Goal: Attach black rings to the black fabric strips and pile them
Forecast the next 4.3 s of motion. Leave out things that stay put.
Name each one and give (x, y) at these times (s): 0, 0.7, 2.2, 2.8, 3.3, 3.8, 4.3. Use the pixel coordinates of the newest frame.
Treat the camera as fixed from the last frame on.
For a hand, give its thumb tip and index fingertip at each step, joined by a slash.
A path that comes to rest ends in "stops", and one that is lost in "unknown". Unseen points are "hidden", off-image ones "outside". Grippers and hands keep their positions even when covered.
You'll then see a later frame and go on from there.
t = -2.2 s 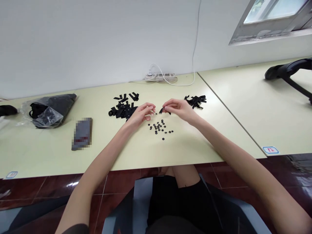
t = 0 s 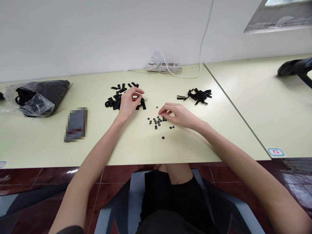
black fabric strip: (136, 96) (129, 91) (155, 102) (157, 106) (159, 104) (162, 106) (163, 107)
small black ring: (159, 114) (160, 112) (162, 104) (161, 106) (162, 104) (163, 106) (164, 107)
left hand: (141, 97)/(143, 95) (134, 92)/(134, 87) (161, 104)/(160, 104) (163, 106)/(160, 106) (164, 105)/(161, 106) (165, 108)/(162, 109) (166, 108)/(163, 110)
right hand: (162, 114)/(160, 118) (163, 111)/(160, 116) (164, 101)/(163, 107) (160, 109)/(163, 108) (162, 106)/(164, 106) (163, 106)/(164, 110) (166, 106)/(168, 110)

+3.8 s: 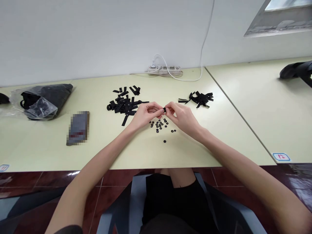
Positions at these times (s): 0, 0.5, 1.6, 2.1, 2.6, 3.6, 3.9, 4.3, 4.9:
black fabric strip: (163, 110) (165, 111) (153, 103) (155, 103) (161, 110) (164, 104) (192, 86) hidden hidden
left hand: (167, 111)/(164, 113) (168, 112)/(165, 113) (156, 105)/(157, 101) (158, 107)/(158, 102) (162, 114)/(163, 109) (157, 105)/(158, 105) (152, 110)/(154, 109) (156, 114)/(162, 113) (150, 110)/(148, 108)
right hand: (165, 110)/(166, 113) (167, 110)/(169, 113) (162, 119)/(160, 122) (163, 114)/(161, 117) (163, 113)/(165, 115) (167, 105)/(170, 107) (192, 88)/(194, 90) (169, 108)/(164, 108) (161, 116)/(157, 120)

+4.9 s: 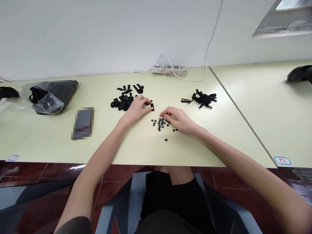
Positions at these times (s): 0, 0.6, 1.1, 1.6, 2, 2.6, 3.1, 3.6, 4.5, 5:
black fabric strip: (152, 106) (162, 104) (164, 105) (166, 107) (165, 110) stops
small black ring: (161, 117) (165, 107) (167, 108) (168, 107) (167, 109) (168, 109) (165, 110) (164, 110) (166, 107) (166, 106)
left hand: (153, 109)/(151, 106) (163, 105)/(161, 106) (167, 110)/(160, 113) (168, 111)/(165, 109) (168, 109)/(165, 109) (165, 109)/(165, 107) (164, 110)/(164, 107) (162, 110)/(163, 109) (168, 109)/(166, 117) (168, 109)/(163, 116)
right hand: (163, 114)/(160, 119) (166, 107)/(164, 110) (166, 108)/(167, 111) (167, 106)/(168, 108) (166, 109)/(168, 112) (167, 108)/(169, 113) (167, 110)/(168, 113) (165, 111)/(167, 114) (166, 109)/(169, 110) (166, 110)/(164, 108)

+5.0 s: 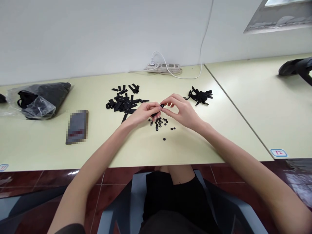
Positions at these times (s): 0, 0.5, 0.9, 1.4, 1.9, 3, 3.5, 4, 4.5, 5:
black fabric strip: (160, 107) (162, 106) (164, 106) (163, 105) (162, 104) (163, 107) (164, 111) (165, 112) (165, 110) (162, 104)
left hand: (164, 108)/(160, 115) (164, 105)/(158, 114) (164, 104)/(157, 115) (165, 107)/(163, 102) (162, 106)/(161, 108) (165, 109)/(162, 112) (167, 112)/(164, 115) (168, 113)/(164, 117) (169, 112)/(164, 115) (162, 107)/(158, 110)
right hand: (163, 109)/(161, 107) (167, 106)/(163, 108) (165, 106)/(163, 109) (164, 106)/(166, 111) (168, 102)/(167, 101) (166, 107)/(166, 113) (168, 109)/(168, 115) (167, 112)/(171, 116) (169, 111)/(173, 114) (163, 115)/(163, 118)

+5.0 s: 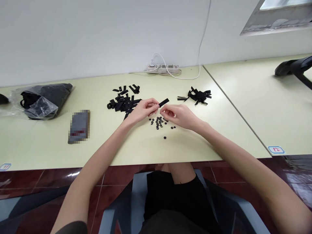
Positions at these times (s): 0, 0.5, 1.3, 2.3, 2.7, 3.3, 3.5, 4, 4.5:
black fabric strip: (163, 103) (162, 110) (159, 108) (161, 104) (202, 84) hidden hidden hidden hidden
black fabric strip: hidden hidden hidden hidden (134, 101) (145, 95) (159, 100) (163, 106) (165, 102)
left hand: (162, 106)/(159, 108) (163, 112)/(158, 115) (163, 109)/(162, 113) (163, 107)/(160, 110) (137, 101)/(139, 100) (146, 97)/(145, 96) (157, 102)/(158, 101) (164, 105)/(163, 107) (169, 106)/(165, 109)
right hand: (163, 113)/(164, 117) (163, 110)/(161, 113) (166, 110)/(162, 112) (163, 108)/(164, 110) (204, 83)/(206, 81) (169, 102)/(167, 102) (162, 107)/(162, 100) (167, 103)/(167, 103) (169, 99)/(170, 99)

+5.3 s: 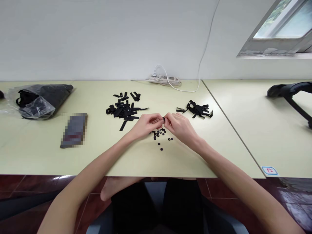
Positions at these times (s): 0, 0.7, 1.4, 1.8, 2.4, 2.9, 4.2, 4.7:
black fabric strip: (163, 120) (164, 122) (165, 120) (159, 110) (163, 118) (158, 123) (159, 120) hidden
small black ring: hidden hidden hidden (159, 127) (161, 118) (159, 123) (160, 121) hidden
left hand: (165, 122)/(163, 127) (165, 124)/(162, 129) (165, 122)/(164, 126) (158, 113)/(157, 115) (163, 118)/(161, 121) (160, 120)/(157, 124) (159, 114)/(157, 113) (137, 109)/(138, 109)
right hand: (167, 118)/(167, 125) (167, 123)/(169, 126) (168, 117)/(173, 125) (160, 127)/(161, 131) (163, 119)/(159, 119) (161, 125)/(160, 127) (161, 122)/(160, 123) (201, 101)/(200, 99)

